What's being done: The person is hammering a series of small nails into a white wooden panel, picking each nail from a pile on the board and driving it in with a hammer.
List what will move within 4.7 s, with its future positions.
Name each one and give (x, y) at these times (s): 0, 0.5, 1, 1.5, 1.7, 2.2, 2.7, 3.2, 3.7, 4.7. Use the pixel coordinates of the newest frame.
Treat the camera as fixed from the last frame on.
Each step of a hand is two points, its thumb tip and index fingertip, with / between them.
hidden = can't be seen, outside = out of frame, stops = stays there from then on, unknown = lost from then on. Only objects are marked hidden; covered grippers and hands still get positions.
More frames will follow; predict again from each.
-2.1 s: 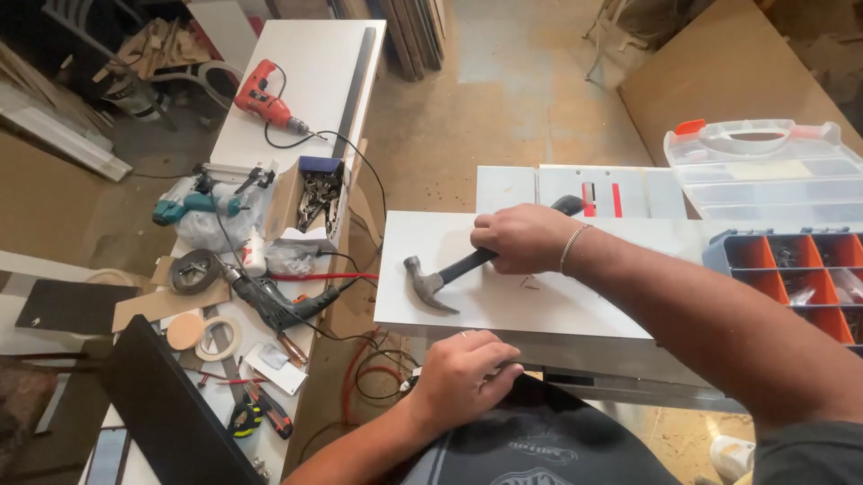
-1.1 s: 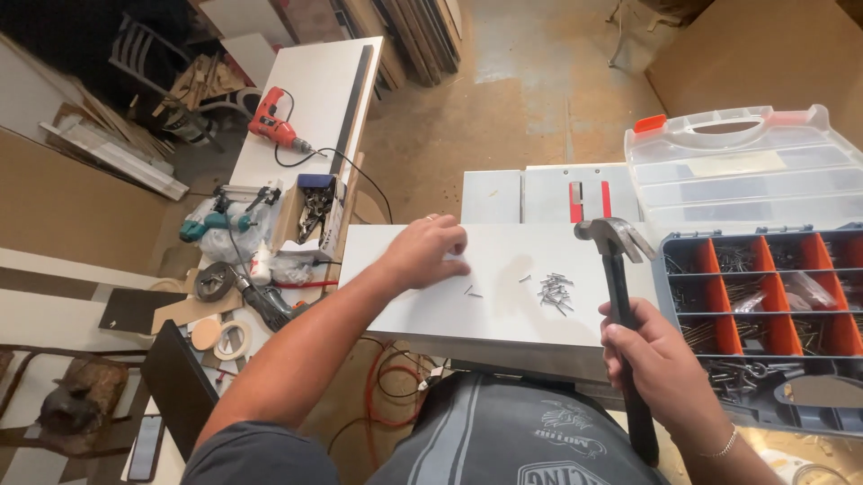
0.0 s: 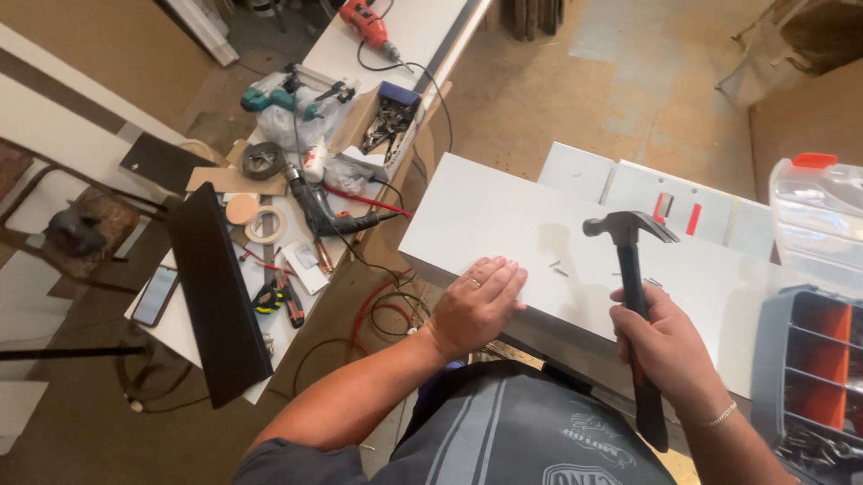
claw hammer with black and red handle: (634, 296) (636, 294) (631, 300) (548, 267) (514, 259) (465, 269) (436, 209) (452, 211) (460, 267) (440, 300)
small nail: hidden hidden hidden (518, 277) (471, 268) (374, 208) (373, 234) (396, 244) stops
left hand: (528, 305)/(526, 273) (514, 299)/(521, 298) (521, 299)/(524, 301) (507, 280)/(511, 281) (470, 275)/(476, 265) (364, 206)/(369, 202) (371, 235)/(374, 224) (395, 246)/(395, 242) (391, 246)/(393, 244) (390, 249)/(389, 250)
right hand: (617, 310)/(612, 307) (618, 310)/(611, 305) (612, 316)/(606, 307) (514, 281)/(523, 274) (479, 274)/(492, 265) (423, 318)/(434, 295) (414, 259)/(412, 243) (423, 257)/(425, 241) (445, 320)/(452, 306) (438, 356)/(453, 333)

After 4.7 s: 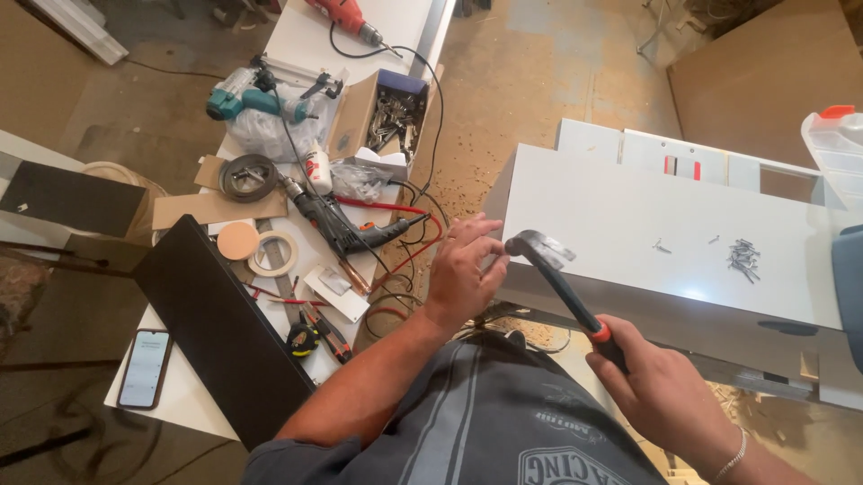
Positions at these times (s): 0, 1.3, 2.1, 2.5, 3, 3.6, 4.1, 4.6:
claw hammer with black and red handle: (572, 300) (575, 295) (572, 300) (574, 287) (613, 292) (782, 273) (781, 228) (761, 223)
left hand: (504, 257)/(502, 258) (512, 268)/(514, 219) (516, 268)/(515, 222) (510, 269)/(515, 222) (515, 259)/(519, 253) (664, 252)/(662, 251) (674, 243)/(664, 252) (689, 243)/(690, 243)
right hand: (597, 360)/(597, 332) (601, 356)/(598, 327) (598, 351)/(603, 331) (606, 345)/(602, 318) (628, 355)/(620, 344) (757, 317)/(748, 290) (773, 267)/(755, 246) (755, 265)/(734, 247)

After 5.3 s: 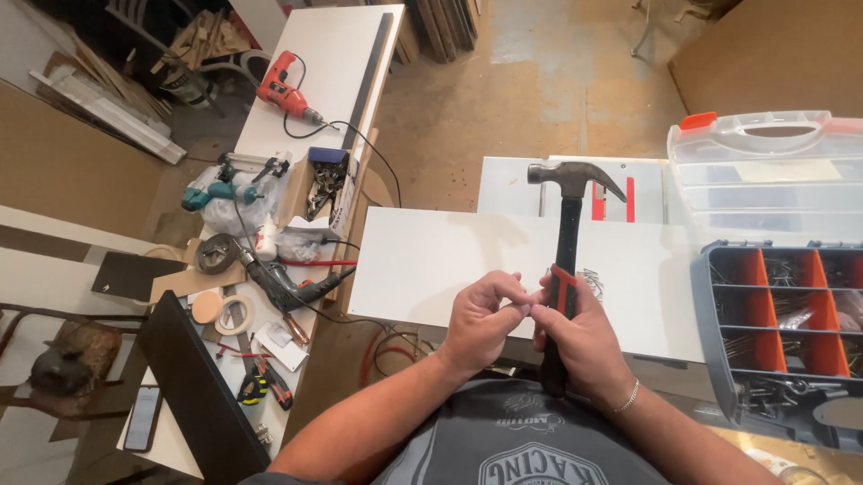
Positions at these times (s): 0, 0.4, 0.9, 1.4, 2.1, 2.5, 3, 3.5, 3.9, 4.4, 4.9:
claw hammer with black and red handle: (565, 263) (571, 269) (603, 360) outside outside outside outside outside outside outside outside
small nail: (527, 307) (540, 320) hidden hidden hidden hidden hidden hidden hidden hidden hidden
left hand: (528, 303)/(523, 308) (537, 318)/(542, 321) (573, 422)/(559, 432) outside outside outside unknown
right hand: (533, 305)/(539, 284) (540, 320)/(549, 295) (569, 417)/(577, 399) outside outside outside unknown

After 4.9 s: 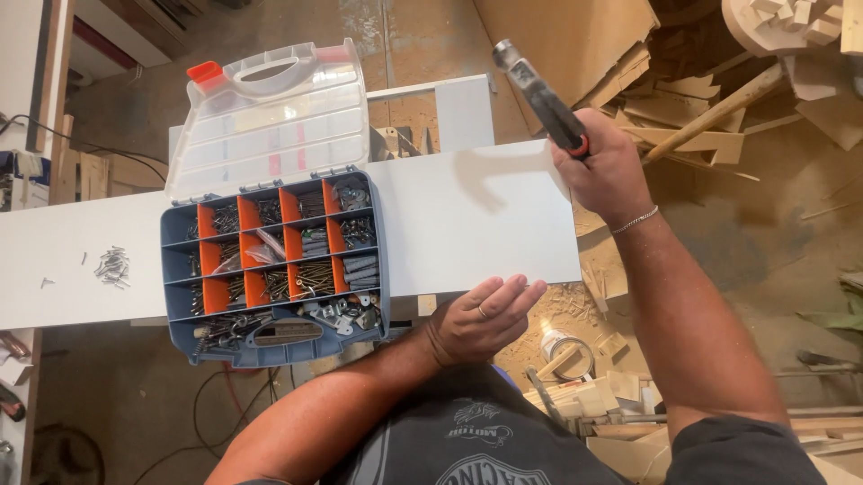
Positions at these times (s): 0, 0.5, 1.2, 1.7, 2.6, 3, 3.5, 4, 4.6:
claw hammer with black and red handle: (556, 116) (564, 113) (570, 108) (569, 112) (707, 216) (641, 365) (653, 354) (647, 357) (627, 357)
left hand: (525, 311)/(524, 312) (538, 279)/(538, 288) (550, 282)/(546, 284) (560, 278)/(562, 279) (570, 283)/(571, 277) (568, 280)/(570, 282) (568, 279)/(571, 282) (568, 281)/(572, 282) (557, 290)/(592, 240)
right hand: (556, 150)/(559, 143) (555, 150)/(559, 153) (551, 147)/(557, 149) (554, 149)/(561, 148) (659, 258)/(684, 248) (647, 436)/(664, 362) (641, 425)/(670, 347) (641, 426)/(665, 346) (627, 419)/(648, 348)

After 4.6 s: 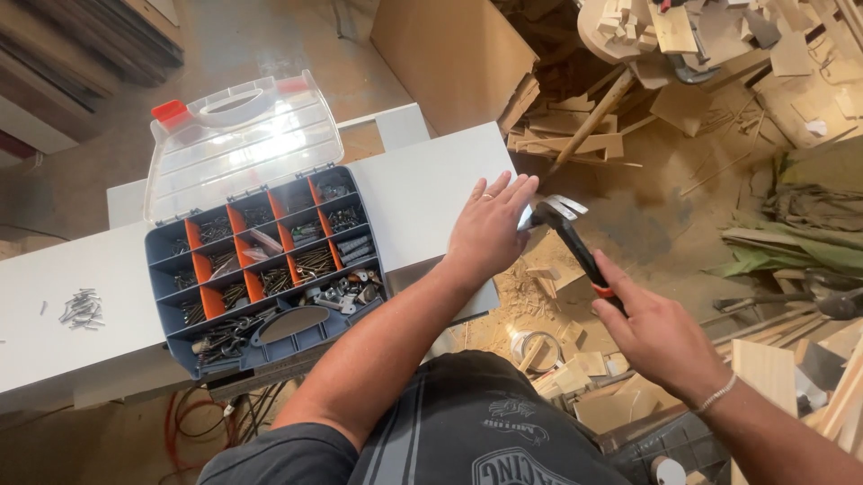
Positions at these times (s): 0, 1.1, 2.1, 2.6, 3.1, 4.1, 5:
claw hammer with black and red handle: (585, 259) (586, 254) (521, 152) (431, 240) (315, 355) (318, 391) (367, 332)
left hand: (520, 233)/(536, 184) (517, 233)/(533, 185) (486, 392)/(493, 376) outside outside/(14, 358) outside/(6, 350) outside
right hand: (598, 303)/(598, 249) (604, 301)/(600, 245) (570, 260)/(586, 282) unknown

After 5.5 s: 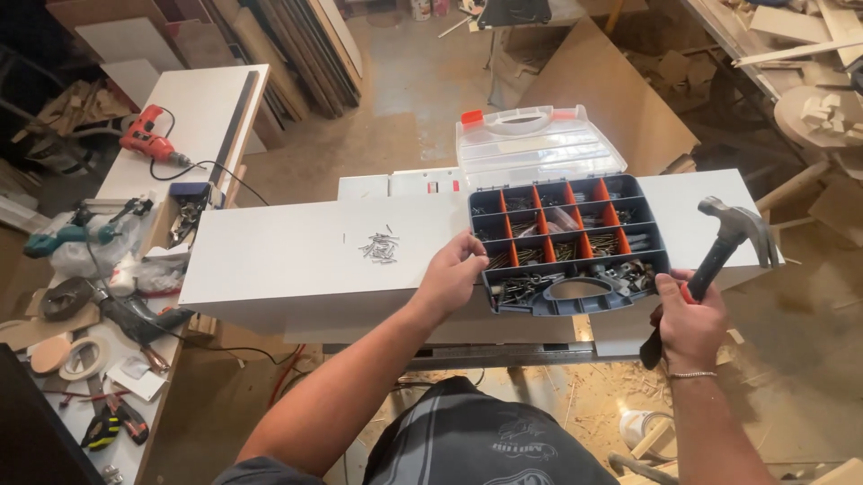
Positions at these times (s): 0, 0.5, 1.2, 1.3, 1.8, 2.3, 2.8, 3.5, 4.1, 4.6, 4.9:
claw hammer with black and red handle: (709, 269) (774, 287) (653, 347) (646, 350) (655, 368) (624, 366) (617, 338) (599, 335) (615, 341) (598, 337) (569, 327)
blue compartment organizer case with clear lid: (556, 209) (635, 207) (626, 200) stops
small nail: hidden hidden hidden hidden (446, 253) (475, 192) (452, 191) (459, 204) (466, 216) (466, 275) (465, 275)
left hand: (483, 257)/(483, 262) (550, 279)/(551, 282) (457, 288)/(460, 291) (461, 292)/(463, 294) (443, 261)/(444, 263) (465, 193)/(469, 196) (439, 191)/(446, 196) (443, 190)/(454, 195) (460, 218)/(462, 223) (461, 274)/(462, 279) (462, 274)/(465, 282)
right hand: (664, 274)/(669, 277) (749, 271)/(755, 267) (621, 403)/(597, 361) (604, 425)/(587, 386) (604, 445)/(592, 404) (582, 432)/(571, 393) (570, 401)/(562, 366) (560, 399)/(550, 365) (574, 404)/(563, 372) (564, 407)/(552, 372) (555, 388)/(548, 354)

